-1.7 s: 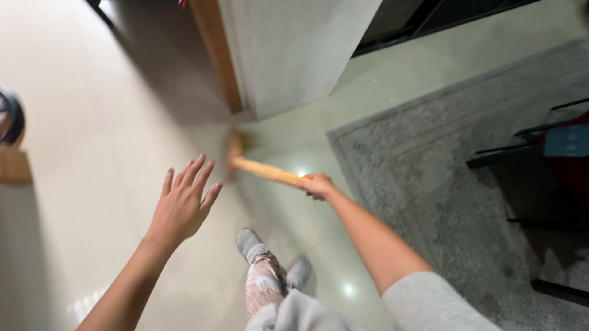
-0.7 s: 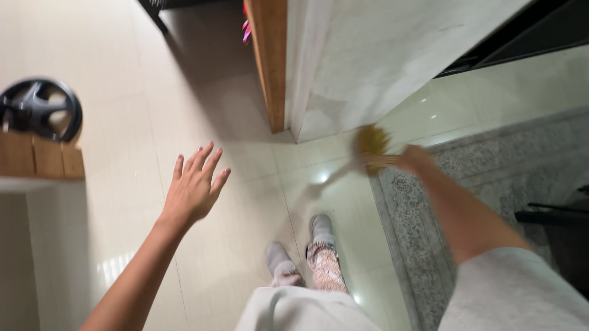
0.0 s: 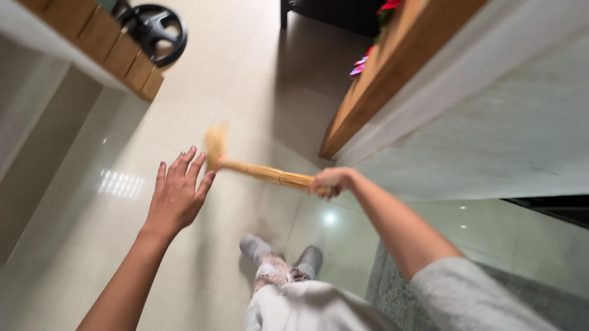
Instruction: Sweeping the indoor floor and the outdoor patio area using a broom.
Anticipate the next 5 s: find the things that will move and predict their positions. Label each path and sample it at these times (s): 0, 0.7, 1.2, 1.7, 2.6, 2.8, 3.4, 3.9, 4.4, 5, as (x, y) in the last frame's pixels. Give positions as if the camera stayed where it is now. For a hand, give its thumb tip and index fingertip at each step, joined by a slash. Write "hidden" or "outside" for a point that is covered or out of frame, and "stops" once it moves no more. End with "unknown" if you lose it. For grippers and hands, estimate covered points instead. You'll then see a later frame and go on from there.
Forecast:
straw broom: (250, 169) (204, 120) (101, 199) (123, 86) (71, 94) (98, 92) (116, 33) (176, 27) (174, 55) outside
left hand: (212, 176)/(202, 154) (74, 182)/(65, 166) (2, 174)/outside outside outside outside outside (43, 8)/outside outside outside
right hand: (311, 193)/(313, 193) (235, 143)/(236, 141) (140, 181)/(143, 177) (140, 90)/(147, 86) (97, 107)/(108, 113) (131, 88)/(142, 93) (150, 53)/(162, 48) (201, 39)/(206, 40) (213, 35)/(219, 34) (261, 7)/(269, 4)

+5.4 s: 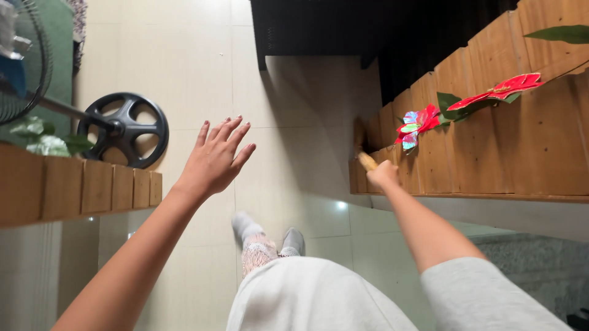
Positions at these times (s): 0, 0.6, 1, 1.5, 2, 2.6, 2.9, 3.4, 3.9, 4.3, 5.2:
straw broom: (364, 157) (310, 107) (284, 163) (218, 72) (378, 72) (282, 43) (239, 25) outside outside outside outside
left hand: (251, 149)/(246, 126) (215, 89)/(215, 70) (153, 74)/(150, 47) (144, 35)/(138, 4) outside outside outside outside outside outside outside
right hand: (370, 173)/(379, 171) (336, 132)/(342, 128) (300, 149)/(304, 152) (266, 84)/(270, 91) (391, 69)/(395, 77) (302, 50)/(308, 46) (252, 19)/(256, 24) outside/(232, 1) outside/(238, 1) outside outside

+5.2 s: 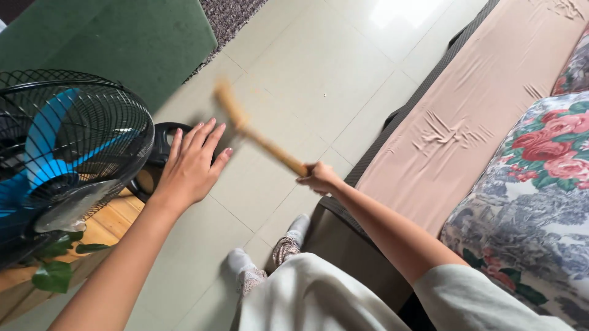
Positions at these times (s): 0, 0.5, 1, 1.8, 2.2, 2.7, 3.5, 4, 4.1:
straw broom: (257, 138) (308, 144) (244, 127) (212, 68) (272, 31) outside (347, 1) outside outside
left hand: (228, 154)/(220, 124) (221, 145)/(211, 117) (230, 101)/(223, 72) outside outside outside outside outside outside
right hand: (299, 179)/(302, 170) (348, 161)/(355, 155) (291, 144)/(291, 142) (261, 93)/(249, 86) (302, 49)/(307, 49) (341, 19)/(343, 16) (392, 28)/(393, 36) (424, 31)/(423, 29) (431, 25)/(439, 23)

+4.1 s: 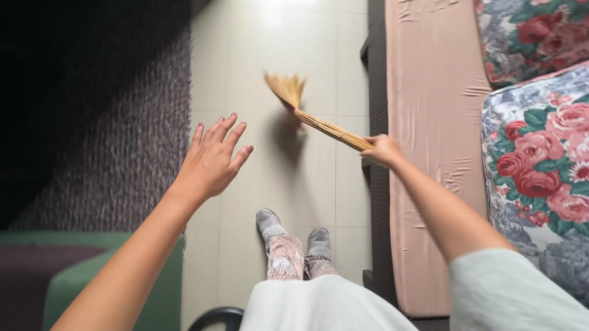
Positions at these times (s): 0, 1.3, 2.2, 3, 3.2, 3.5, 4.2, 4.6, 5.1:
straw broom: (313, 120) (346, 105) (289, 76) outside (196, 16) outside (223, 42) outside outside
left hand: (249, 149)/(241, 123) (230, 30)/(226, 7) outside outside outside outside outside outside outside
right hand: (361, 156)/(364, 141) (354, 109)/(357, 111) (339, 63)/(333, 66) (268, 3)/outside (240, 25)/(243, 31) (280, 14)/(289, 13) (269, 37)/(274, 33) outside outside

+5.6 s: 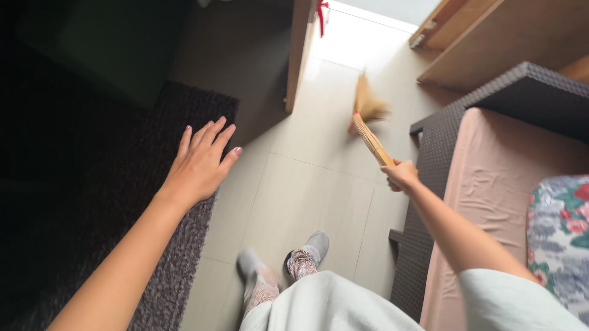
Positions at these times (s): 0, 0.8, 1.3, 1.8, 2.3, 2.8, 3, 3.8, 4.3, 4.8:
straw broom: (367, 134) (284, 192) (371, 135) (398, 118) (428, 154) (406, 201) (407, 162) (373, 164) (383, 235) (378, 141)
left hand: (237, 152)/(228, 126) (182, 146)/(175, 120) (265, 118)/(256, 89) (330, 112)/(322, 81) (358, 129)/(353, 101) (377, 137)/(372, 110) (374, 139)/(369, 114) (341, 112)/(339, 88) (342, 103)/(342, 81) (330, 87)/(330, 65)
right hand: (382, 168)/(384, 165) (322, 208)/(327, 209) (400, 158)/(402, 162) (438, 150)/(434, 153) (460, 212)/(462, 201) (411, 214)/(410, 215) (425, 195)/(423, 198) (390, 198)/(388, 202) (389, 248)/(393, 251) (392, 174)/(387, 179)

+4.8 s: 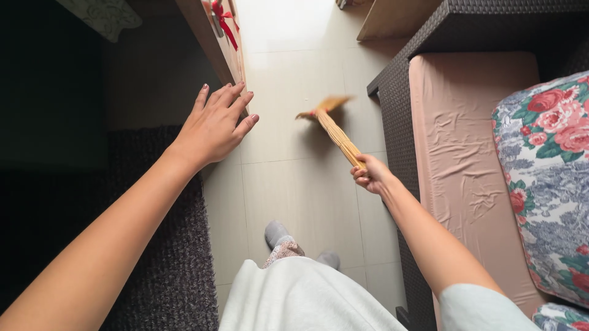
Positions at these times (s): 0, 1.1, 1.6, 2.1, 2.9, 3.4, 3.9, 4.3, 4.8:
straw broom: (333, 131) (335, 57) (315, 42) (286, 1) (333, 13) outside outside outside outside
left hand: (255, 119)/(249, 92) (331, 35)/(314, 16) outside outside outside outside outside outside outside
right hand: (357, 158)/(354, 165) (378, 91)/(376, 84) (355, 54)/(355, 53) (331, 7)/(330, 4) outside outside outside outside outside

